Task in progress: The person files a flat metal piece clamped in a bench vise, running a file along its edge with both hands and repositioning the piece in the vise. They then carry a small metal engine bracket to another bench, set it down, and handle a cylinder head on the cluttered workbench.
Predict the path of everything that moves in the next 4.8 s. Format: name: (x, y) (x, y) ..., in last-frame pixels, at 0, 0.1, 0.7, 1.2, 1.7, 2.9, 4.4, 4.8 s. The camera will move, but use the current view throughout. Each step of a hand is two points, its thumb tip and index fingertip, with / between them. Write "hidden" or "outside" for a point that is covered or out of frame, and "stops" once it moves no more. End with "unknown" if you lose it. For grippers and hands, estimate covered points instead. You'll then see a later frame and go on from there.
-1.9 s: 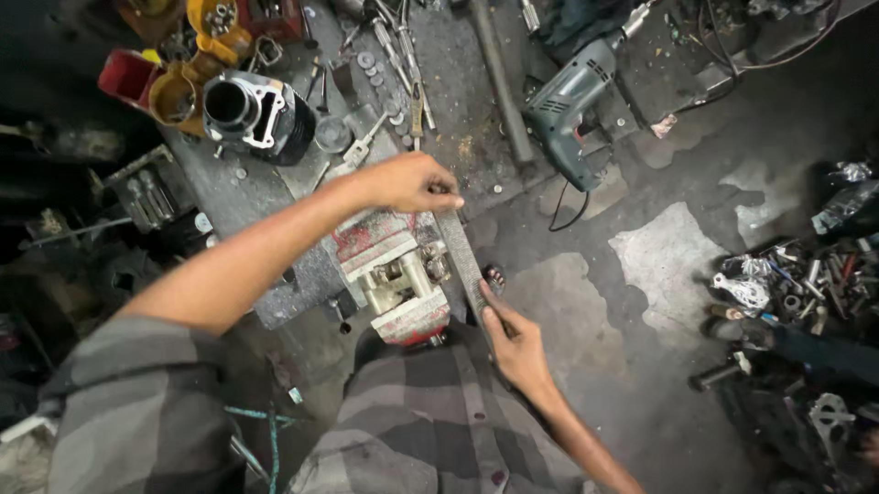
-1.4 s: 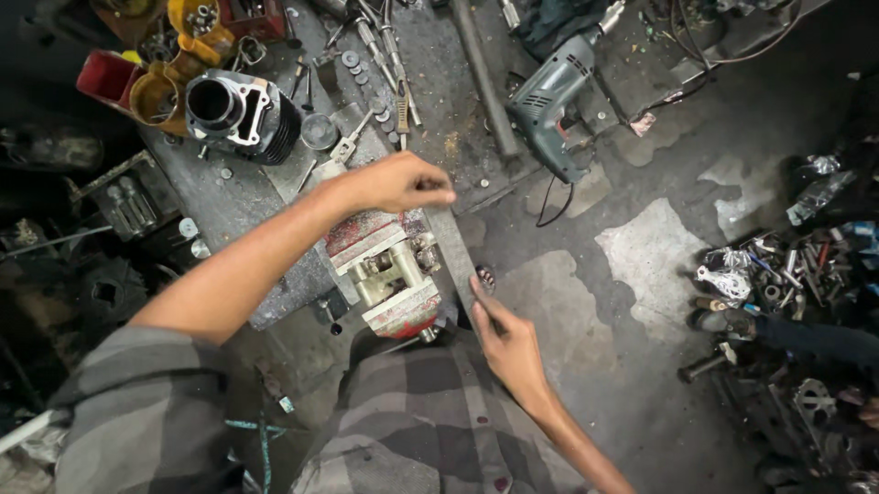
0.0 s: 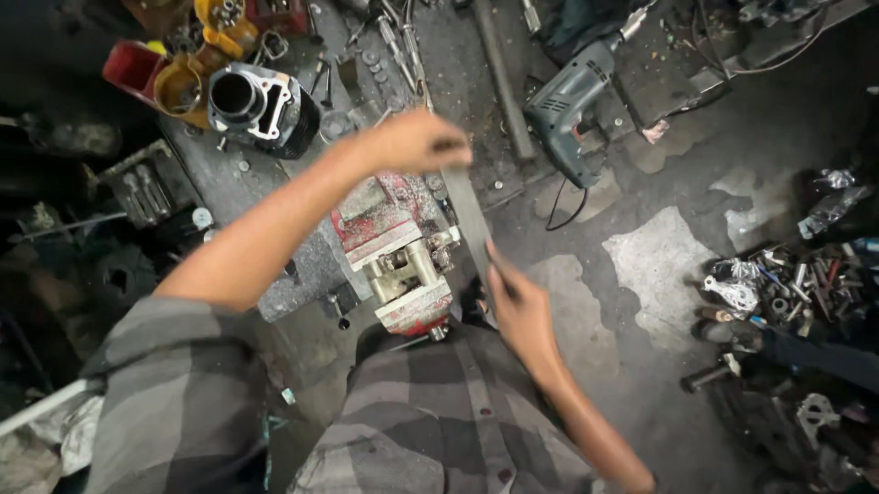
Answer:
long flat metal file: (474, 233) (476, 268) (476, 252) (477, 262) (480, 270) (473, 247) (481, 258) (465, 172)
left hand: (469, 164)/(461, 160) (468, 197)/(463, 191) (464, 186)/(461, 179) (466, 190)/(465, 187) (474, 195)/(467, 190) (464, 181)/(460, 174) (473, 190)/(469, 181) (460, 96)/(455, 92)
right hand: (491, 271)/(491, 243) (491, 301)/(491, 271) (491, 293)/(493, 264) (491, 297)/(491, 270) (495, 302)/(497, 274) (488, 286)/(489, 258) (497, 303)/(497, 275) (482, 216)/(486, 189)

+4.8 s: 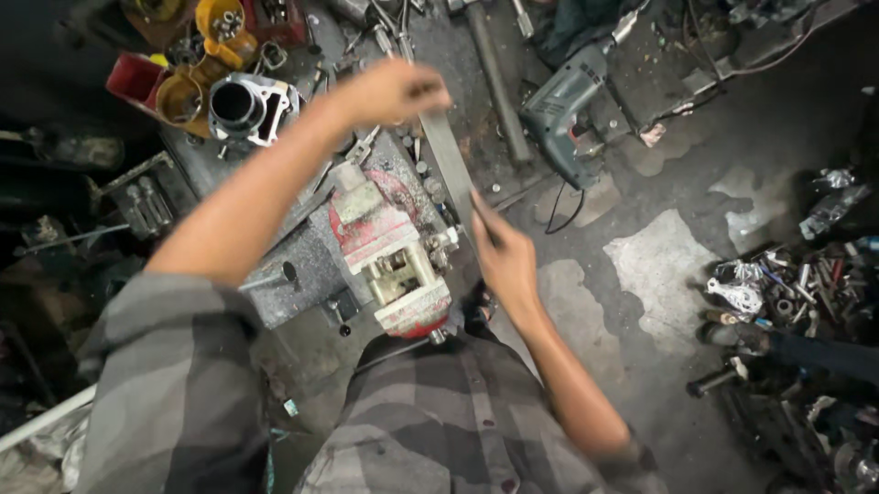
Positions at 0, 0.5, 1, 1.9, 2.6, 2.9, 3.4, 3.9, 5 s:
long flat metal file: (456, 178) (454, 171) (449, 173) (457, 262) (457, 235) (461, 205) (452, 185) (438, 170) (443, 180)
left hand: (449, 104)/(445, 101) (447, 95)/(437, 89) (447, 98)/(437, 97) (451, 188)/(441, 183) (456, 161)/(448, 162) (461, 134)/(457, 131) (449, 117)/(441, 114) (431, 98)/(422, 92) (439, 108)/(431, 103)
right hand: (474, 220)/(477, 194) (473, 216)/(476, 190) (467, 216)/(471, 190) (471, 293)/(472, 268) (473, 269)/(475, 242) (479, 249)/(482, 222) (469, 231)/(473, 204) (457, 215)/(460, 186) (459, 221)/(463, 196)

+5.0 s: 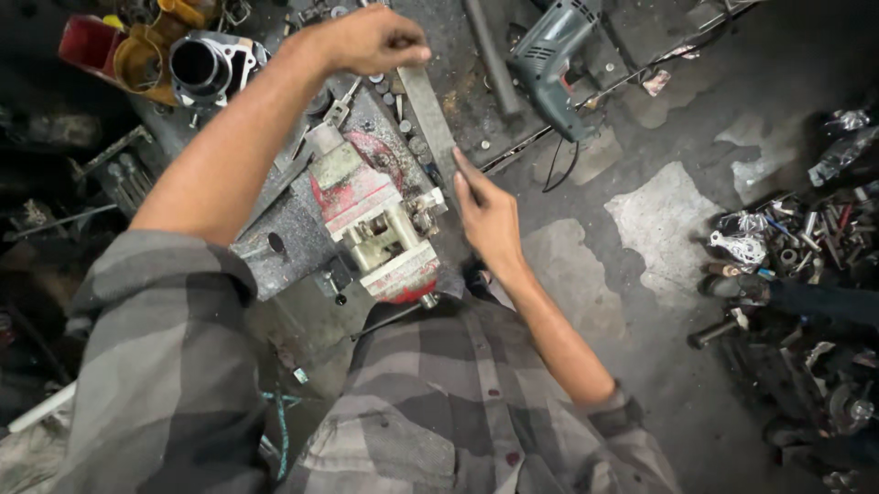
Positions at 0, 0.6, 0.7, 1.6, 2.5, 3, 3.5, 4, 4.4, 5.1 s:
long flat metal file: (438, 139) (442, 144) (450, 174) (431, 148) (459, 228) (456, 228) (463, 221) (463, 204) (449, 165) (469, 232)
left hand: (429, 60)/(422, 56) (434, 66)/(426, 64) (444, 108)/(434, 106) (422, 75)/(416, 74) (443, 154)/(437, 154) (439, 154)/(433, 153) (446, 145)/(436, 148) (449, 123)/(445, 122) (438, 85)/(427, 89) (454, 150)/(445, 149)
right hand: (456, 181)/(459, 155) (462, 191)/(462, 163) (472, 225)/(470, 198) (453, 190)/(451, 168) (480, 257)/(472, 234) (481, 254)/(473, 231) (488, 261)/(483, 236) (477, 241)/(477, 212) (472, 211)/(472, 183) (485, 270)/(482, 241)

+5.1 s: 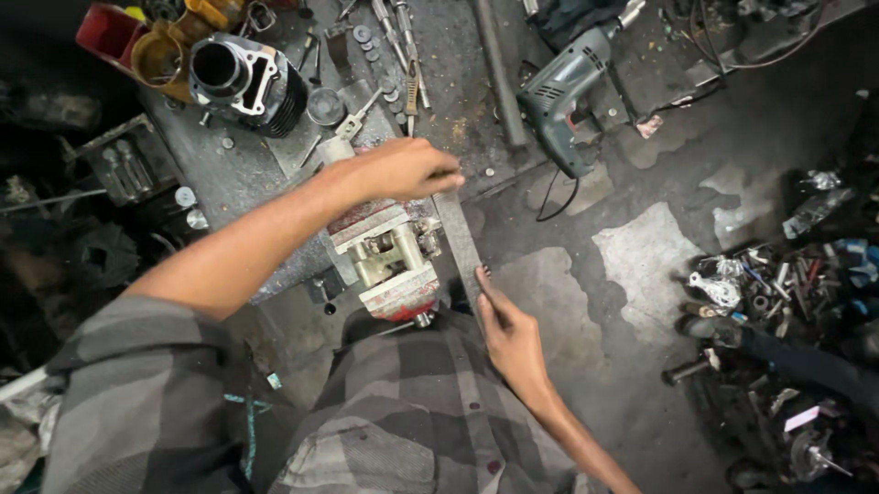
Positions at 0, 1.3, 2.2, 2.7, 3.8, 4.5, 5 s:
long flat metal file: (466, 257) (442, 160) (454, 226) (463, 245) (462, 254) (434, 169) (438, 172)
left hand: (459, 177)/(450, 174) (449, 79)/(439, 82) (451, 159)/(440, 159) (458, 174)/(451, 169) (445, 174)/(438, 171) (430, 98)/(426, 96) (433, 110)/(423, 104)
right hand: (478, 295)/(478, 267) (460, 210)/(464, 184) (473, 272)/(473, 244) (483, 289)/(483, 260) (484, 283)/(479, 261) (456, 212)/(453, 188) (462, 214)/(456, 193)

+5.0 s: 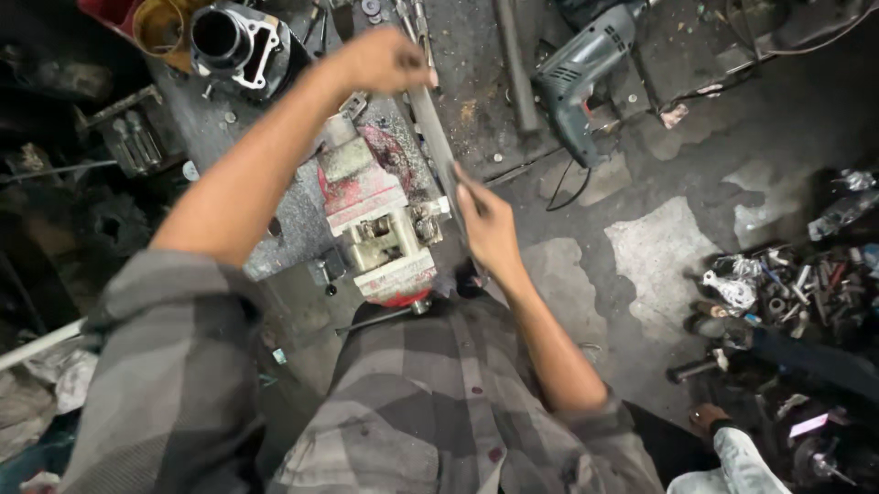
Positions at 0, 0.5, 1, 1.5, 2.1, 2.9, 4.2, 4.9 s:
long flat metal file: (439, 154) (441, 155) (444, 170) (450, 184) (436, 147) (468, 235) (434, 145) (457, 165)
left hand: (437, 88)/(427, 81) (441, 84)/(433, 77) (442, 94)/(432, 92) (447, 116)/(434, 115) (432, 72)/(422, 69) (461, 154)/(450, 146) (431, 70)/(420, 69) (456, 90)/(442, 87)
right hand: (462, 199)/(457, 176) (462, 199)/(461, 174) (461, 215)/(462, 189) (469, 234)/(471, 207) (454, 190)/(457, 163) (482, 271)/(484, 237) (456, 190)/(459, 159) (476, 210)/(478, 181)

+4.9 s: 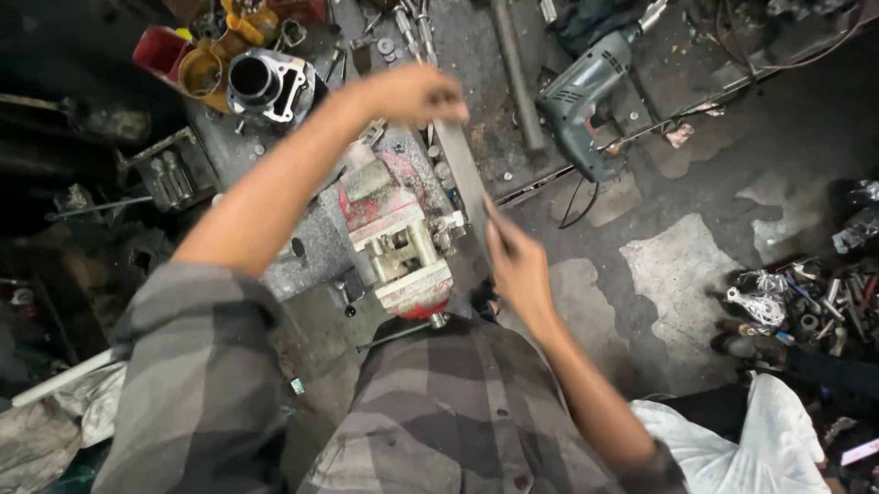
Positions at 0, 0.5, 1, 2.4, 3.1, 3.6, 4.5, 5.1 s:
long flat metal file: (468, 185) (468, 177) (464, 171) (456, 184) (468, 207) (467, 196) (458, 161) (467, 176)
left hand: (464, 116)/(451, 115) (462, 105)/(452, 105) (462, 101)/(453, 100) (454, 118)/(448, 114) (463, 137)/(457, 133) (464, 126)/(455, 122) (456, 93)/(449, 91) (466, 106)/(455, 101)
right hand: (488, 226)/(489, 199) (485, 219)/(488, 193) (482, 218)/(485, 191) (477, 232)/(478, 205) (486, 251)/(488, 222) (484, 237)/(487, 207) (477, 216)/(481, 191) (484, 223)/(487, 197)

